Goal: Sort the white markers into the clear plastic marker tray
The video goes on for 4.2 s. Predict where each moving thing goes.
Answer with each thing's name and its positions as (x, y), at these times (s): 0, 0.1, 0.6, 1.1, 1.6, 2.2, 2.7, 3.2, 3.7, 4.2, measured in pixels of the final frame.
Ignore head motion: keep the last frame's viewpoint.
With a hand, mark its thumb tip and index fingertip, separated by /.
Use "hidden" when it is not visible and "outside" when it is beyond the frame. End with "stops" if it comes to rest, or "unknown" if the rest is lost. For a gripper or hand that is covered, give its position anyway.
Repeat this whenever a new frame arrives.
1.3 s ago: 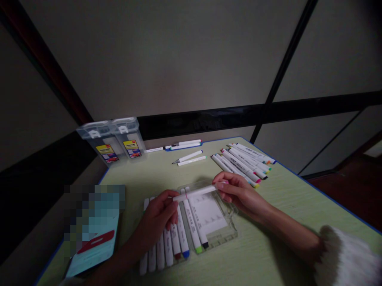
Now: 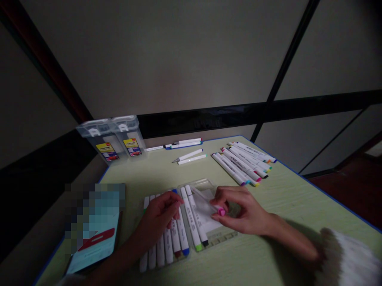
white marker with pink end: (207, 199) (205, 203) (202, 211) (202, 211) (203, 212) (192, 208) stops
left hand: (181, 204)/(183, 206) (182, 207)/(186, 208) (187, 223)/(198, 203) (190, 229)/(201, 207) (192, 229)/(204, 210) (192, 231)/(205, 215) (194, 231)/(205, 215) (196, 233)/(205, 216) (196, 231)/(205, 212) (186, 227)/(195, 201)
right hand: (213, 215)/(218, 214) (212, 222)/(216, 220) (208, 243)/(208, 234) (211, 249)/(206, 236) (215, 198)/(197, 193) (214, 199)/(195, 197) (208, 173)/(200, 173) (199, 161)/(200, 162) (209, 165)/(209, 165) (208, 168)/(206, 170)

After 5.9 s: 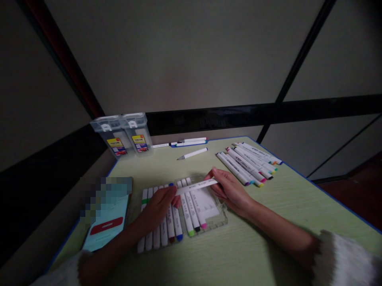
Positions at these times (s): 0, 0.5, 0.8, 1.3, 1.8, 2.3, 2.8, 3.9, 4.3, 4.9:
right hand: (211, 168)/(207, 183) (212, 167)/(210, 180) (210, 170)/(210, 177) (210, 174)/(212, 178) (210, 174)/(212, 178) (207, 177)/(209, 176) (206, 176)/(208, 177) stops

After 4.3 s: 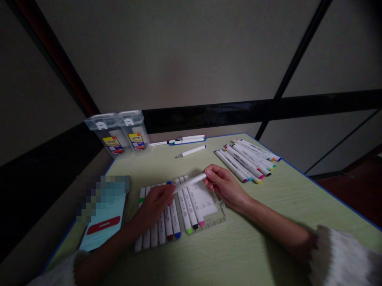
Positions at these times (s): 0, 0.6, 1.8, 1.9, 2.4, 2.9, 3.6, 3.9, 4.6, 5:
right hand: (205, 171)/(207, 179) (205, 171)/(208, 187) (206, 169)/(207, 191) (206, 169)/(208, 191) (204, 172)/(208, 190) (204, 177)/(207, 179) (206, 173)/(206, 173) stops

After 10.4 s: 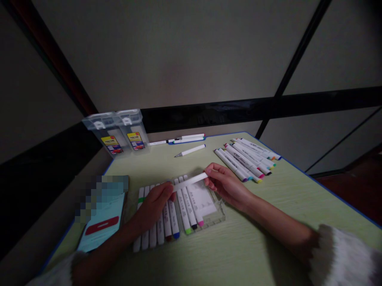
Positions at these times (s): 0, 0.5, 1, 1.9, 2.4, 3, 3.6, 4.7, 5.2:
left hand: (173, 186)/(174, 202) (173, 185)/(171, 199) (175, 187)/(178, 186) (174, 184)/(173, 203) (173, 184)/(172, 207) (176, 185)/(174, 202) (176, 186)/(172, 204) (178, 191)/(183, 185) (178, 189)/(180, 196)
right hand: (205, 170)/(210, 176) (205, 170)/(209, 176) (204, 171)/(208, 176) (204, 170)/(209, 178) (204, 174)/(201, 172) (204, 171)/(207, 178) (204, 170)/(209, 179) (207, 165)/(213, 176) (207, 167)/(213, 176)

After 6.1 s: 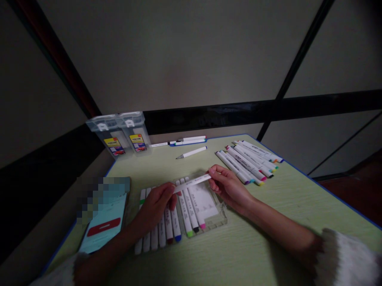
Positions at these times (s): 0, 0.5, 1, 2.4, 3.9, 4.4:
white marker with mint-green end: (193, 184) (192, 185) (195, 184) (203, 206) stops
left hand: (174, 186)/(174, 206) (174, 185)/(172, 206) (179, 191)/(178, 205) (180, 193)/(180, 188) (181, 196)/(182, 197) (181, 195)/(182, 198)
right hand: (208, 170)/(213, 178) (208, 170)/(212, 179) (208, 170)/(213, 178) (200, 208)/(212, 205) (199, 200)/(200, 200) (197, 200)/(188, 193)

